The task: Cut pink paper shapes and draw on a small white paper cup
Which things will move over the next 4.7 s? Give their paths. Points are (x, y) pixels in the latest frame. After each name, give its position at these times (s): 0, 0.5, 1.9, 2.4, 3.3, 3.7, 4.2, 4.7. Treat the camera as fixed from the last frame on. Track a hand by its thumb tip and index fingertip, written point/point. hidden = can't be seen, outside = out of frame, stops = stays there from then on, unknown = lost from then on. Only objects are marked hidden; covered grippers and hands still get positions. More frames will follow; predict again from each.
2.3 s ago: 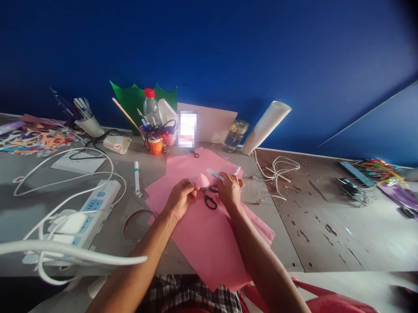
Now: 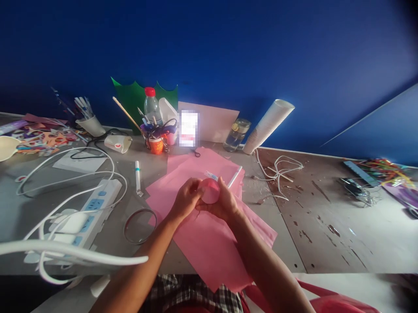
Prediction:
small round pink paper piece: (209, 190) (188, 179) (203, 198) (200, 194) (199, 190) (197, 192) (204, 194) (205, 195)
clear glue pen with blue label: (213, 176) (213, 176) (221, 184) (213, 186) (212, 185) (210, 187) stops
left hand: (206, 188)/(203, 185) (181, 176)/(179, 177) (196, 184)/(197, 187) (207, 193)/(206, 189) (205, 189)/(202, 184) (204, 192)/(201, 185) (200, 188)/(200, 188) (204, 191)/(203, 188)
right hand: (218, 175)/(199, 185) (218, 183)/(215, 184) (229, 175)/(226, 176) (220, 180)/(217, 183) (219, 181)/(217, 181) (218, 182)/(215, 185) stops

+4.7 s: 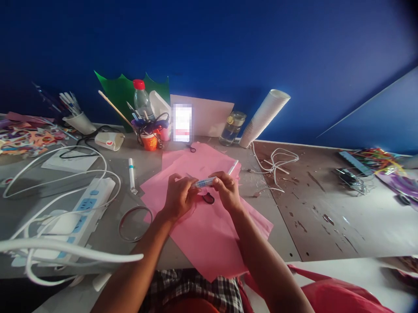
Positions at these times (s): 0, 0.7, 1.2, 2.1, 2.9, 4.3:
clear glue pen with blue label: (205, 183) (210, 176) (210, 182) (235, 167) (207, 182) (199, 184)
left hand: (199, 186)/(198, 183) (198, 184)/(196, 178) (199, 181)/(197, 180) (179, 177)/(181, 186) (206, 188)/(201, 175) (196, 181)/(196, 179)
right hand: (213, 177)/(210, 180) (221, 172)/(217, 175) (212, 178)/(208, 178) (237, 164)/(237, 172) (213, 178)/(206, 178) (207, 177)/(205, 196)

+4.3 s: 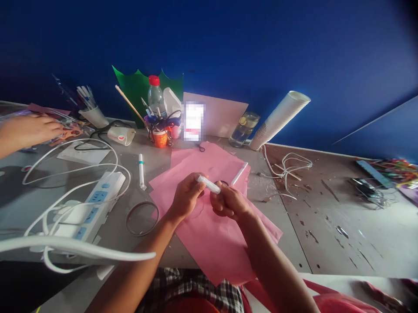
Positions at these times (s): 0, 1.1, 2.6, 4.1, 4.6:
small round pink paper piece: hidden hidden hidden (214, 174) (225, 170)
clear glue pen with blue label: (209, 184) (207, 183) (204, 181) (223, 163) (238, 168)
right hand: (217, 178)/(214, 197) (214, 178)/(210, 195) (215, 186)/(206, 187) (220, 177)/(216, 164) (229, 172)/(235, 161)

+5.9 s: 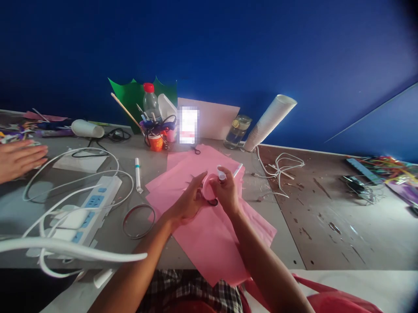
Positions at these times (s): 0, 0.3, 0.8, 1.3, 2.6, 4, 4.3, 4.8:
small round pink paper piece: (210, 187) (205, 190) (208, 188) (207, 187) (204, 188) (194, 185) stops
clear glue pen with blue label: (221, 175) (215, 175) (220, 172) (219, 172) (214, 175) (204, 191) (206, 190) (214, 185)
left hand: (211, 196)/(206, 172) (216, 201)/(205, 170) (199, 175)/(211, 184) (209, 183)/(213, 182) (209, 185)/(208, 179) (189, 174)/(197, 176) (189, 174)/(189, 185) (185, 172)/(188, 181)
right hand: (212, 181)/(216, 169) (208, 185)/(210, 172) (213, 183)/(215, 170) (212, 183)/(213, 170) (210, 185)/(209, 175) (200, 191)/(199, 187) (204, 192)/(201, 186) (214, 188)/(213, 183)

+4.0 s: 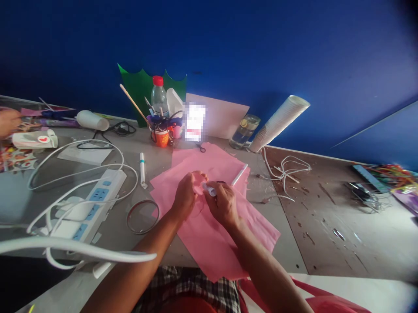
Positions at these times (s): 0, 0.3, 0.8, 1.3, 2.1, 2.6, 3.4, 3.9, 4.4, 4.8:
small round pink paper piece: (199, 183) (200, 182) (197, 182) (200, 186) (200, 184) (204, 185) (205, 184) (203, 184) (207, 187) (209, 187)
clear glue pen with blue label: (210, 190) (212, 189) (221, 185) (213, 185) (217, 183) (219, 182) (220, 180) (238, 172) (225, 172) (233, 173)
left hand: (195, 172)/(203, 174) (194, 172)/(194, 182) (191, 170)/(193, 179) (196, 172)/(202, 173) (197, 173)/(200, 179) (200, 175)/(208, 177) (202, 174)/(209, 179) (200, 174)/(206, 178) (205, 176)/(211, 180) (205, 177)/(211, 183)
right hand: (206, 189)/(205, 185) (210, 191)/(208, 185) (220, 188)/(219, 182) (212, 186)/(210, 181) (218, 185)/(216, 180) (218, 182)/(216, 179) (220, 180)/(219, 177) (233, 175)/(238, 169) (213, 185)/(220, 171) (226, 176)/(229, 170)

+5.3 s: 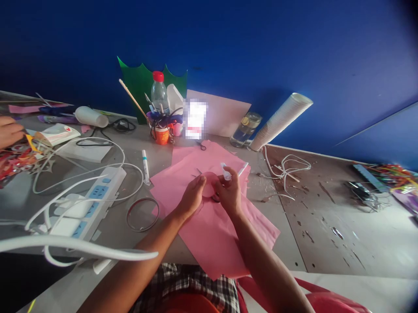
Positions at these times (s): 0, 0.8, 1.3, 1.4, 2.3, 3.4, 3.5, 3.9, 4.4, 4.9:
clear glue pen with blue label: (226, 171) (227, 171) (228, 171) (229, 171) (227, 168) (219, 180) (218, 182) (215, 183) (215, 183) (216, 179)
left hand: (208, 173)/(214, 179) (207, 174)/(214, 182) (206, 174)/(212, 184) (206, 173)/(211, 183) (215, 185)/(220, 182) (202, 169)/(210, 173) (204, 171)/(211, 174) (203, 172)/(207, 173) stops
right hand: (215, 180)/(222, 169) (216, 180)/(223, 168) (223, 176)/(225, 169) (220, 177)/(225, 168) (218, 183)/(222, 169) unknown

